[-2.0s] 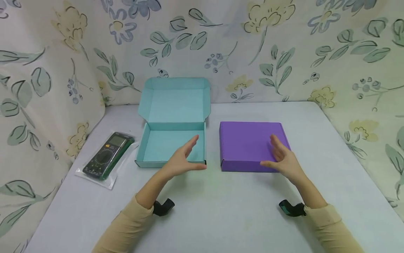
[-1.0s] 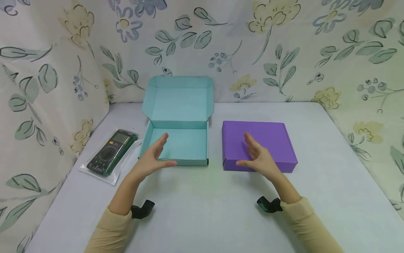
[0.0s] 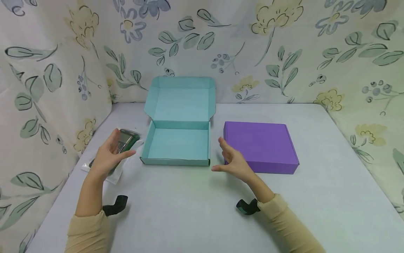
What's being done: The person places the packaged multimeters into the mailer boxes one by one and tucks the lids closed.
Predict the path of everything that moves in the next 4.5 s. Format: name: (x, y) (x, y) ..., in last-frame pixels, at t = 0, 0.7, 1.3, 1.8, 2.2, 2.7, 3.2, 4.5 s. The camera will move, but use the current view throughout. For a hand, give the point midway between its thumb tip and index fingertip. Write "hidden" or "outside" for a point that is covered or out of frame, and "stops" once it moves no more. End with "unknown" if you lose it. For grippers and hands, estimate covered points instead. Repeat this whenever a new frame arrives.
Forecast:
left hand: (124, 139) (113, 141) (111, 143) (116, 146) stops
right hand: (215, 153) (209, 155) (205, 153) unknown

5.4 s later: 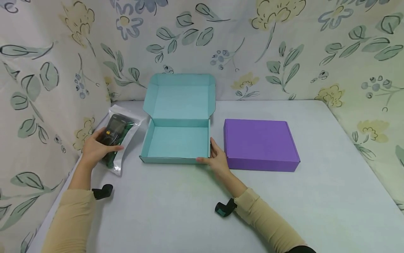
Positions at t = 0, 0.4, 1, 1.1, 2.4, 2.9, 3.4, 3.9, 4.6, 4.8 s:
multimeter in clear plastic bag: (115, 139) (119, 136) (130, 131) (132, 130) (160, 125) (166, 127) (170, 129) (174, 131) stops
left hand: (111, 137) (117, 134) (126, 129) (128, 129) (156, 125) (164, 127) (170, 128) (175, 131) stops

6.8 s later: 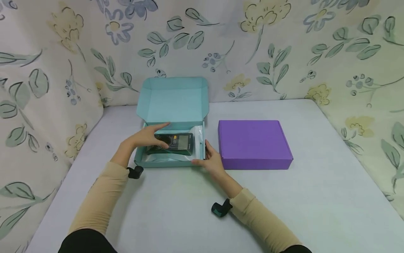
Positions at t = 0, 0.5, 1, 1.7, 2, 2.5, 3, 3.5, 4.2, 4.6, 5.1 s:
teal mailer box: (172, 132) (172, 132) (172, 132) (172, 132) (173, 131) (173, 131) (172, 133) (170, 133) (169, 139) (169, 143) (168, 146)
left hand: (167, 133) (132, 108) (121, 107) (129, 106) (131, 104) (133, 105) (130, 109) (127, 111) (129, 120) (133, 120) (132, 129)
right hand: (199, 150) (202, 146) (209, 121) (212, 106) (209, 103) (207, 106) (210, 108) (209, 111) (205, 119) (208, 118) (198, 126)

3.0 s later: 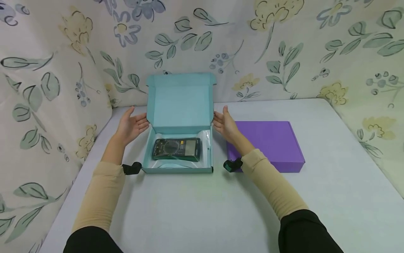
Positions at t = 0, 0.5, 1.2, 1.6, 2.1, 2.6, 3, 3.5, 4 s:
teal mailer box: (180, 134) (178, 134) (177, 141) (177, 144) (176, 148) (180, 143) stops
left hand: (138, 110) (135, 112) (137, 121) (141, 121) (140, 130) (143, 126) (144, 130) (145, 146) (142, 151)
right hand: (218, 109) (217, 112) (213, 120) (216, 119) (206, 127) (208, 120) (210, 126) (210, 139) (212, 146)

